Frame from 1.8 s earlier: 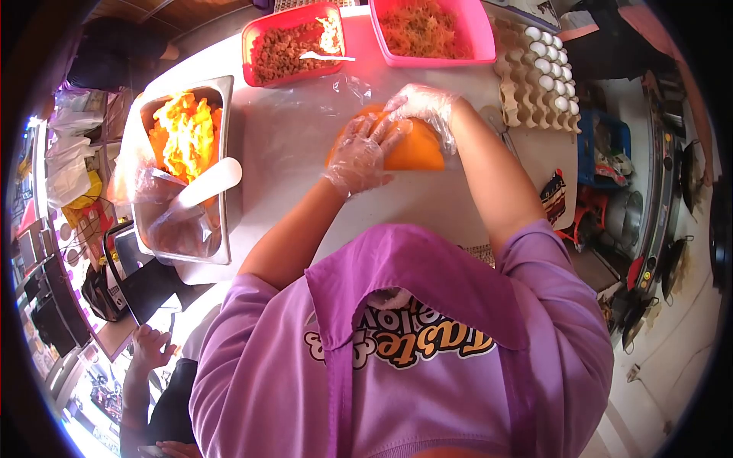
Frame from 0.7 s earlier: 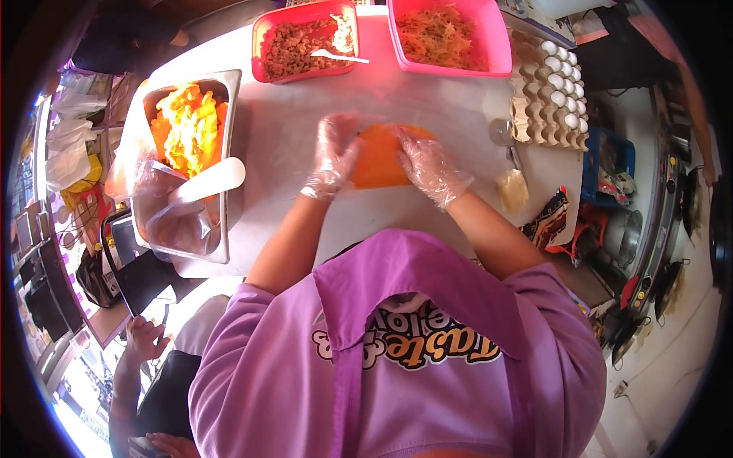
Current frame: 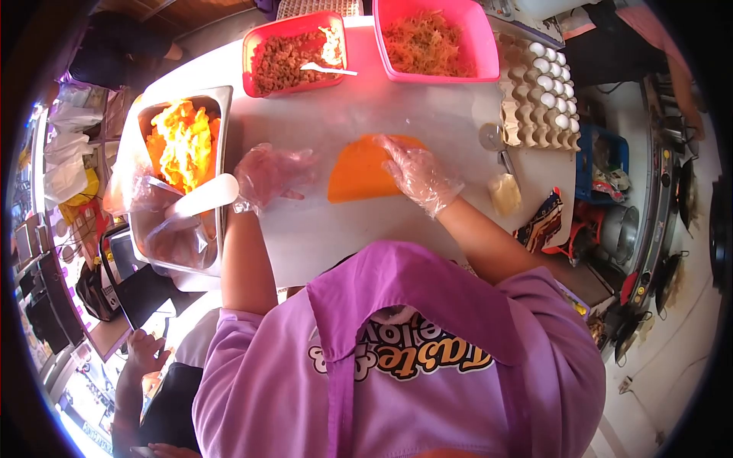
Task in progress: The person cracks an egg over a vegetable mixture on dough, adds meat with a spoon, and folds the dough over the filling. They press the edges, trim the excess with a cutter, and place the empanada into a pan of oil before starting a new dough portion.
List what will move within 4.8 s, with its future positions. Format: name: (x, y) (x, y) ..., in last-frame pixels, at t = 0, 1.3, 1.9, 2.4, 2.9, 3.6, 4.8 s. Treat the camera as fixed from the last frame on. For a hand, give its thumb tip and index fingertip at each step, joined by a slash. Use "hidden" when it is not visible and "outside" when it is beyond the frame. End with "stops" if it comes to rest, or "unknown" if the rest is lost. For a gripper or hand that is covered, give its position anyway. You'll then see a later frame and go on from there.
clear plastic sheet: (349, 157) (353, 144) (363, 152) stops
left hand: (278, 154)/(302, 155) (334, 66)/(336, 63) (402, 159)/(406, 117) (385, 197)/(384, 142) (387, 198)/(382, 142) (396, 169)/(389, 137) (399, 200)/(416, 172)
right hand: (389, 166)/(384, 137) (389, 163)/(385, 138) (394, 157)/(392, 131) (390, 177)/(395, 137) (391, 174)/(396, 135) (389, 170)/(393, 128) (401, 117)/(397, 95)

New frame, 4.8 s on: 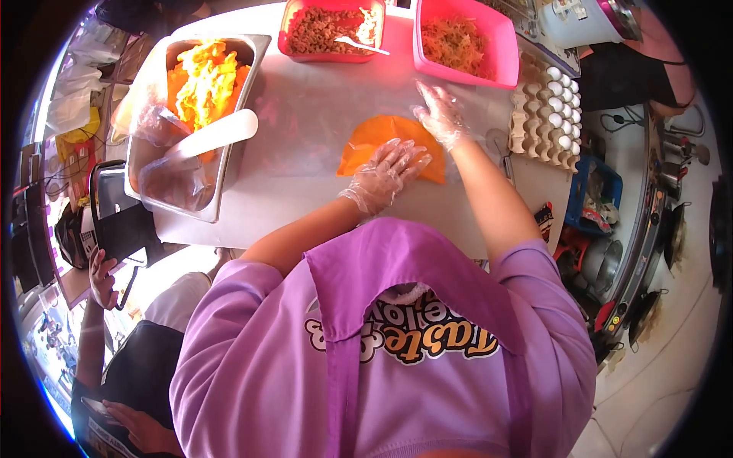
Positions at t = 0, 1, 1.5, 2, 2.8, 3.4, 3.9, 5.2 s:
orange half-moon empanada: (389, 142) (389, 142) (389, 142) (389, 142) (409, 149) (391, 147) stops
clear plastic sheet: (366, 132) (363, 122) (386, 198) (382, 205) (391, 195) (384, 191) stops
metal wheel cutter: (503, 153) (503, 153) (503, 153) (503, 153) (503, 153) (507, 150) (486, 186) (451, 166)
left hand: (404, 180)/(426, 156) (394, 180)/(418, 161) (377, 234)/(379, 206) (334, 243)/(324, 232) (387, 131)/(392, 112) (397, 241)/(416, 224) unknown
right hand: (420, 104)/(420, 84) (413, 123)/(416, 114) (411, 250)/(400, 221) (415, 216)/(403, 193) (449, 127)/(437, 116) (508, 167)/(513, 160) (484, 178)/(479, 176) (448, 168)/(459, 162)

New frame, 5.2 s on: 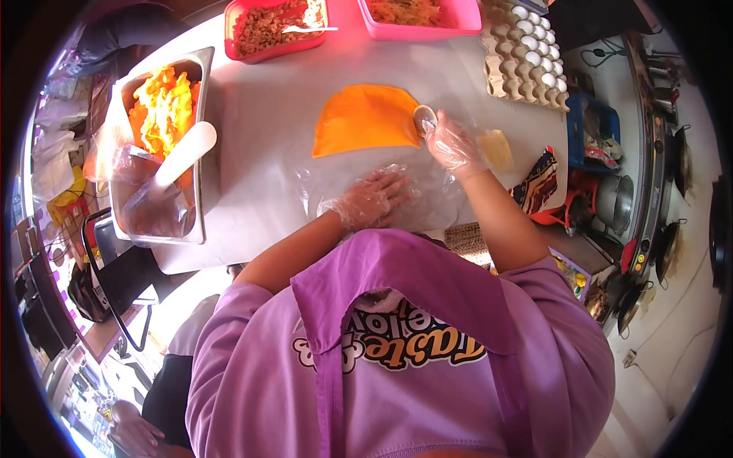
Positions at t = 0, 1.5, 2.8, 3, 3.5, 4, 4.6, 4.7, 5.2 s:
metal wheel cutter: (432, 126) (368, 84) (444, 90) (451, 93) stops
orange dough trimmings: hidden hidden (421, 124) (425, 130) (424, 102) (291, 132) (142, 108) hidden hidden
left hand: (393, 216)/(410, 194) (391, 213)/(411, 193) (334, 163)/(325, 143) (321, 164)/(316, 138) (303, 135)/(307, 129) (256, 112)/(277, 100) (138, 91)/(140, 91) (148, 95)/(139, 96) (332, 159)/(322, 128)
right hand: (430, 130)/(440, 121) (361, 95)/(348, 95) (441, 100)/(445, 87) (438, 134)/(436, 111) (438, 103)/(432, 102) (313, 147)/(298, 115) (399, 136)/(396, 127) (405, 141)/(406, 127) (418, 152)/(417, 139)

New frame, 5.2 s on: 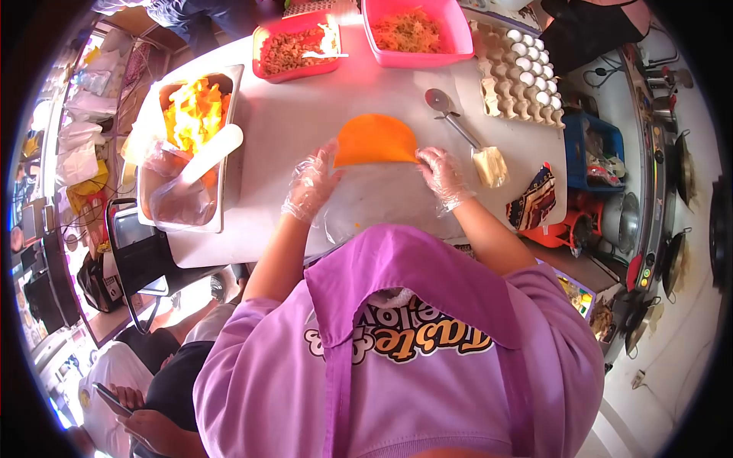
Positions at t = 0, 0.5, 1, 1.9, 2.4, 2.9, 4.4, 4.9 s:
left hand: (340, 169)/(333, 141) (336, 156)/(334, 160) (341, 158)/(326, 152) (341, 141)/(324, 135) (344, 125)/(328, 121) (357, 116)/(338, 109) (335, 101)/(331, 101) (300, 230)/(264, 225)
right hand: (419, 167)/(418, 155) (419, 159)/(417, 155) (415, 157)/(422, 147) (413, 146)/(418, 123) (409, 134)/(414, 108) (403, 123)/(400, 95) (373, 112)/(377, 82) (408, 142)/(404, 117)

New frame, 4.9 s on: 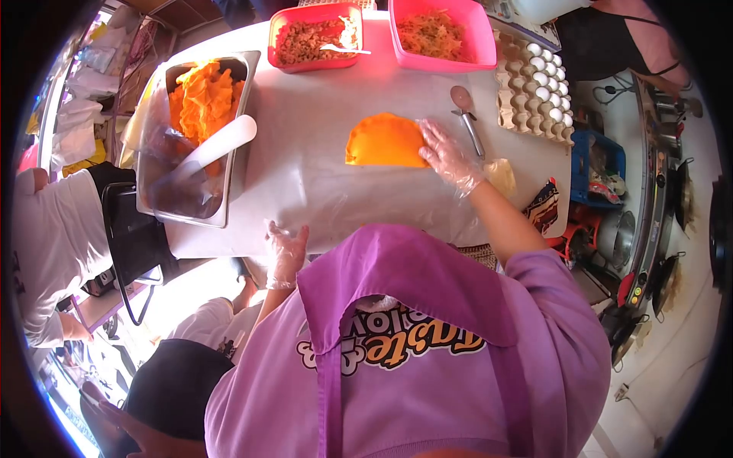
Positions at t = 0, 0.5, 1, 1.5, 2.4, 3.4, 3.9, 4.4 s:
orange half-moon empanada: (386, 142) (386, 142) (394, 145) (396, 137) (480, 172) (527, 256) (575, 340) (587, 342)
clear plastic sheet: (384, 189) (375, 186) (362, 179) (388, 182) (383, 163) (326, 196) hidden hidden
left hand: (306, 228)/(267, 220) (298, 189)/(306, 186) (344, 152)/(376, 148) (352, 109)/(393, 107) (375, 125)/(424, 120) (299, 157)/(255, 135) (578, 315)/(581, 291) (601, 344)/(598, 352)
right hand: (422, 147)/(421, 121) (348, 221)/(334, 168) (372, 228)/(339, 200) (407, 194)/(364, 191) (495, 166)/(470, 148) (544, 269)/(539, 244) (589, 351)/(596, 334) (593, 363)/(598, 358)

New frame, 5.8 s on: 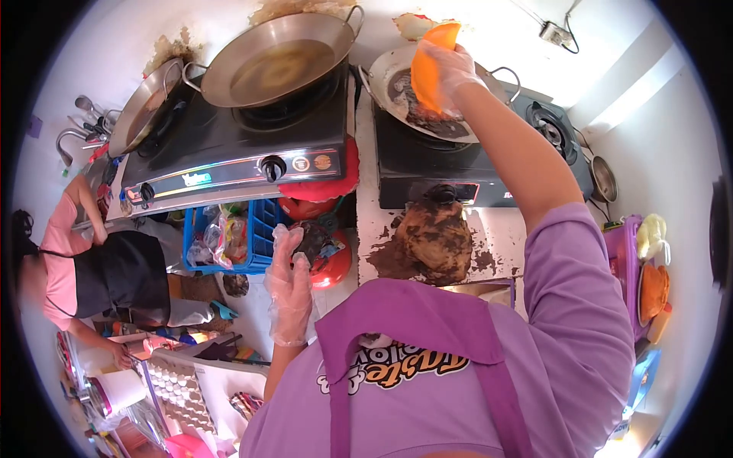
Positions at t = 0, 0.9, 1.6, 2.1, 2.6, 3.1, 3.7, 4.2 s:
orange half-moon empanada: (433, 66) (407, 93) (411, 88) (411, 88) (411, 88) (411, 88) (411, 88) hidden
left hand: (302, 260)/(288, 231) (305, 257)/(294, 237) (318, 279)/(314, 239) outside/(81, 373) unknown
right hand: (425, 44)/(433, 46) (400, 66)/(413, 60) (358, 113)/(350, 106) (323, 156)/(319, 150) (304, 190)/(301, 187) (241, 269)/(226, 255) (253, 246)/(256, 232) (261, 437)/(256, 417)

